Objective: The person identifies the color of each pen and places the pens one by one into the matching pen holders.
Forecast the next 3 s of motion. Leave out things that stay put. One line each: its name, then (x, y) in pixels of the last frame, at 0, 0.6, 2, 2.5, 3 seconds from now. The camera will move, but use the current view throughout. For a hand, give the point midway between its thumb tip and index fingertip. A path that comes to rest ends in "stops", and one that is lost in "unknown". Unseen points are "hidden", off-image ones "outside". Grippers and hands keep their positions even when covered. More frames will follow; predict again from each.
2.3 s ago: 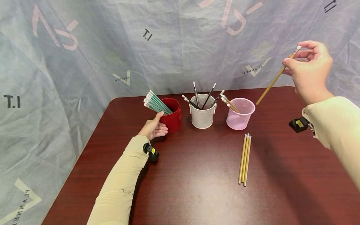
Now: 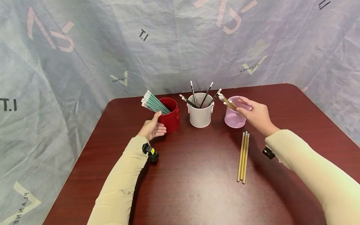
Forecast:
yellow pencil with white eraser: (246, 159) (246, 159) (266, 124) (271, 90) (264, 85)
right hand: (239, 103) (251, 141) (260, 108) (269, 76) (264, 73)

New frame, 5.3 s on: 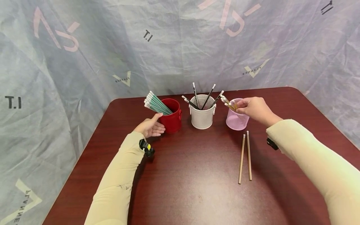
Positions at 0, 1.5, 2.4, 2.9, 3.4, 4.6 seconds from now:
yellow pencil with white eraser: (249, 156) (245, 154) (250, 155) (252, 154) hidden (262, 71)
right hand: (238, 109) (247, 151) (249, 151) (250, 152) unknown

